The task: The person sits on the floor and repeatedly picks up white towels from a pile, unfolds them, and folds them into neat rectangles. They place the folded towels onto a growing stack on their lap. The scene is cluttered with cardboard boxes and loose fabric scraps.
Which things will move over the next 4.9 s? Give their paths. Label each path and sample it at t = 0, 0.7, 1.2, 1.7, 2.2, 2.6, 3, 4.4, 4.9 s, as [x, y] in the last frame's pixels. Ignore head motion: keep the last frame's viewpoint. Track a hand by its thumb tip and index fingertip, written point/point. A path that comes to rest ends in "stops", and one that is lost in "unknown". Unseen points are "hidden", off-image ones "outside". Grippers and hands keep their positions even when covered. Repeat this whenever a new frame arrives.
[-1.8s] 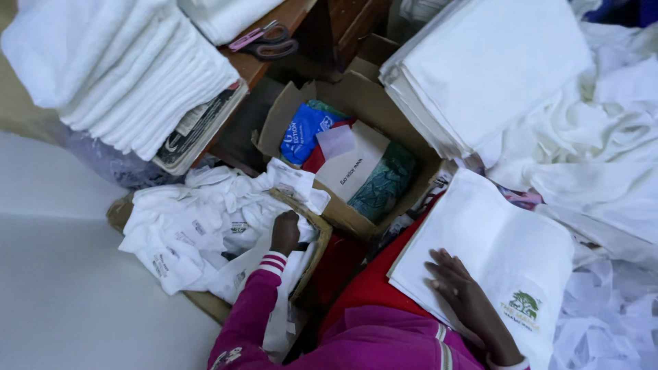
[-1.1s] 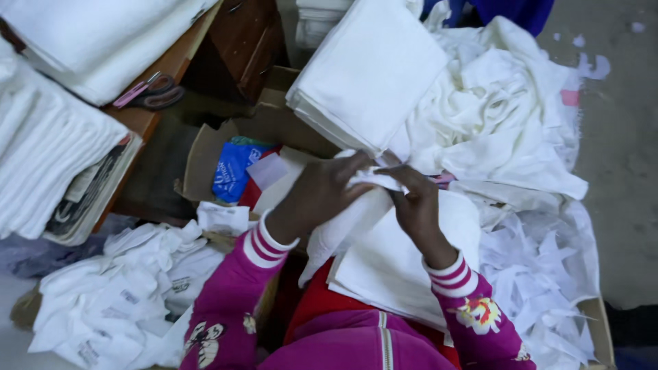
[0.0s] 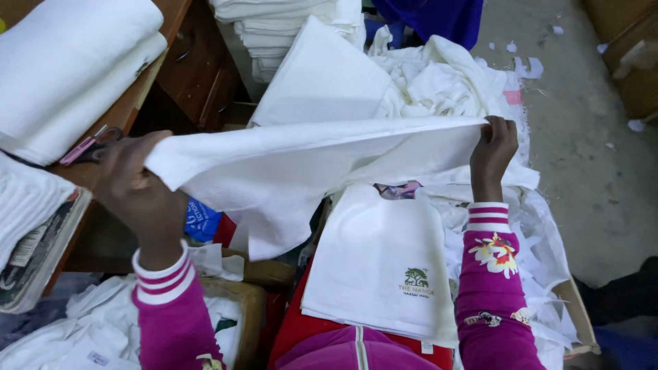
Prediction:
large white towel with tree logo: [308, 170] [322, 186] [370, 171] [348, 211] [356, 218] [407, 100] [397, 212] [384, 262] [387, 265]
left hand: [158, 150]/[171, 143] [164, 176]/[164, 188] [283, 193]/[284, 192] [394, 250]/[388, 228] [331, 182]/[340, 170] [298, 97]/[281, 60] [317, 272]/[319, 269] [330, 237]/[336, 238] [355, 222]/[352, 210]
right hand: [487, 134]/[483, 122] [524, 170]/[532, 162] [467, 186]/[468, 184] [400, 245]/[390, 229] [416, 219]/[409, 216] [581, 116]/[580, 107] [489, 275]/[475, 273] [459, 291]/[454, 299] [455, 262]/[450, 266]

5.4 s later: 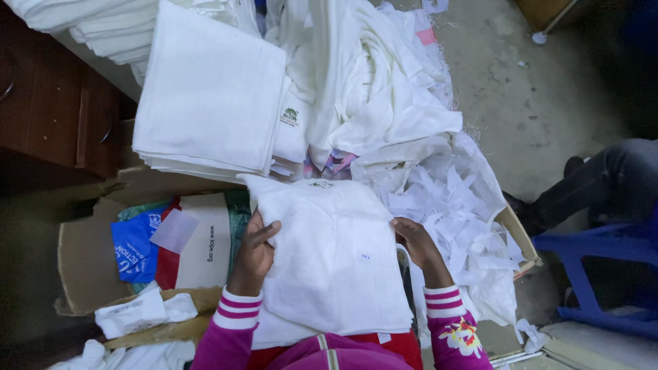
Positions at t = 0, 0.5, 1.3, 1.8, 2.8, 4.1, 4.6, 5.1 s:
large white towel with tree logo: [331, 257] [318, 254] [323, 257] [308, 166] [318, 246] [321, 245] [329, 249] [329, 249]
left hand: [280, 226]/[275, 202] [272, 235]/[268, 218] [273, 217]/[266, 212] [218, 195]/[216, 185] [261, 234]/[259, 245] [291, 188]/[290, 191] [307, 205]/[308, 207] [335, 208]/[334, 206]
right hand: [392, 226]/[385, 225] [370, 243]/[374, 230] [372, 205]/[360, 212] [392, 173]/[391, 165] [383, 258]/[402, 235] [366, 193]/[367, 194] [353, 173]/[354, 175] [342, 201]/[339, 205]

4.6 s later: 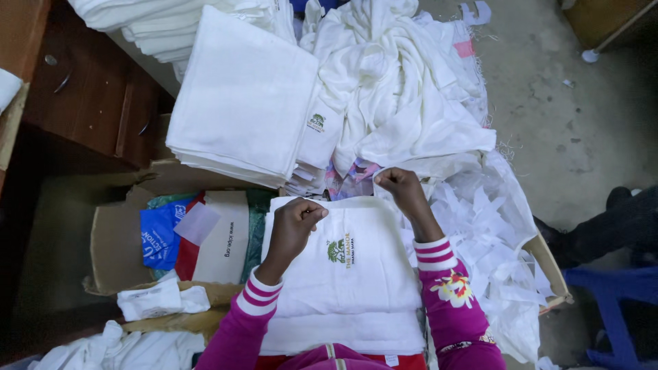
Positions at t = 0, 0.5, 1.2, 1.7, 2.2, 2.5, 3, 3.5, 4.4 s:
large white towel with tree logo: [339, 257] [339, 257] [339, 257] [339, 257] [339, 257] [339, 257] [339, 257] [339, 257] [325, 271]
left hand: [325, 217]/[325, 218] [353, 225]/[352, 223] [348, 226]/[348, 228] [369, 226]/[368, 226] [352, 253]/[355, 254] [363, 244]/[360, 246] [332, 236]/[331, 237] [304, 249]/[304, 249] [275, 273]/[274, 255]
right hand: [375, 188]/[376, 189] [361, 218]/[358, 222] [407, 231]/[405, 234] [371, 220]/[359, 213] [394, 228]/[391, 235] [364, 252]/[363, 238] [423, 219]/[422, 222] [478, 252]/[509, 240] [322, 296]/[297, 267]

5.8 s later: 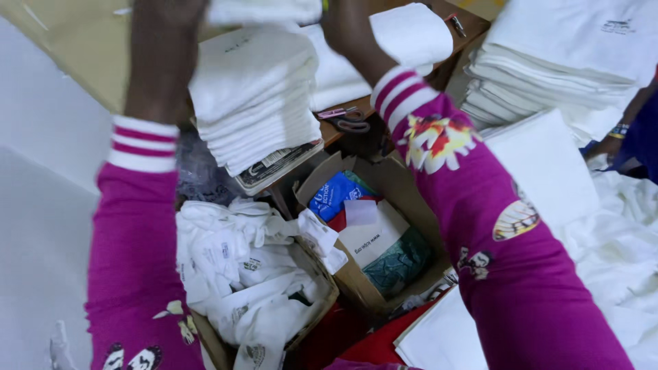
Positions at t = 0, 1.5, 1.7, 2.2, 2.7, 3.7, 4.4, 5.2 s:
large white towel with tree logo: [262, 10] [276, 100] stops
small white towel with tree logo: hidden [463, 256] [576, 304] [632, 325] outside outside outside outside
left hand: [227, 43]/[223, 43] [431, 269]/[439, 271] [527, 321]/[530, 310] [614, 275]/[611, 264] [554, 251]/[556, 251] outside [570, 301]/[568, 291] [429, 340]/[422, 322]
right hand: [290, 22]/[283, 2] [455, 325]/[475, 287] [522, 332]/[531, 316] outside/[636, 356] outside outside outside outside

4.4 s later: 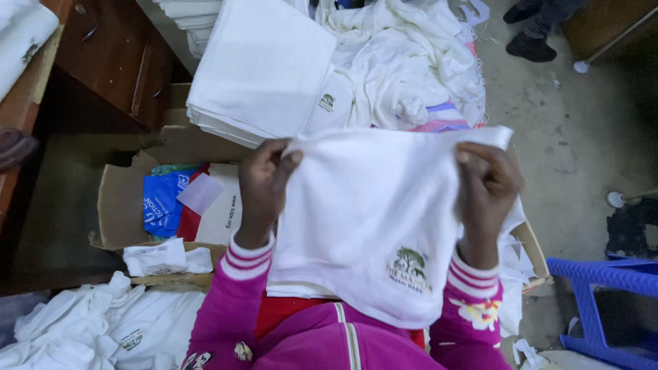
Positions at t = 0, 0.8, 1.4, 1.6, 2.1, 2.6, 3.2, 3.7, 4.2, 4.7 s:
small white towel with tree logo: [370, 216] [347, 210] [337, 221] [329, 223] [326, 240] stops
small white towel with tree logo: hidden hidden hidden hidden [170, 312] [160, 315] [299, 198] [350, 188] [355, 232] [363, 112]
left hand: [298, 159]/[299, 150] [287, 257]/[279, 246] [287, 270]/[278, 254] [282, 282]/[276, 248] [184, 347]/[175, 331] [196, 305]/[196, 305] [316, 231]/[325, 200] [278, 169]/[287, 168] [378, 192]/[374, 161] [284, 129]/[294, 120]
right hand: [461, 158]/[462, 154] [410, 264]/[415, 255] [411, 284]/[419, 284] [417, 270]/[436, 256] [392, 270]/[393, 248] [378, 256]/[383, 234] [318, 221]/[329, 167] [396, 190]/[394, 184] [369, 175]/[375, 163] [452, 88]/[457, 94]

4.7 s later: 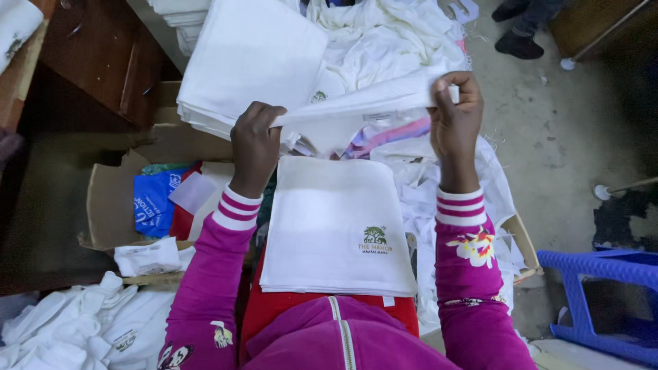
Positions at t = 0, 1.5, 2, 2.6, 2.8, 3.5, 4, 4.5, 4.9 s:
small white towel with tree logo: [355, 111] [288, 219] [288, 235] stops
small white towel with tree logo: [150, 257] [150, 257] [152, 256] [157, 251] [166, 216] [221, 294] [338, 184] [336, 203] [364, 217]
left hand: [276, 128]/[286, 119] [274, 290]/[283, 281] [181, 265]/[175, 264] [144, 239]/[128, 238] [140, 201]/[134, 189] [225, 246]/[231, 245] [282, 226]/[289, 215] [315, 230]/[315, 224] [355, 278]/[366, 275]
right hand: [441, 86]/[447, 92] [412, 291]/[405, 286] [403, 254]/[402, 257] [423, 251]/[424, 254] [409, 232]/[408, 238] [368, 232]/[368, 226] [367, 264]/[323, 236] [332, 289]/[315, 265] [371, 244]/[362, 229]

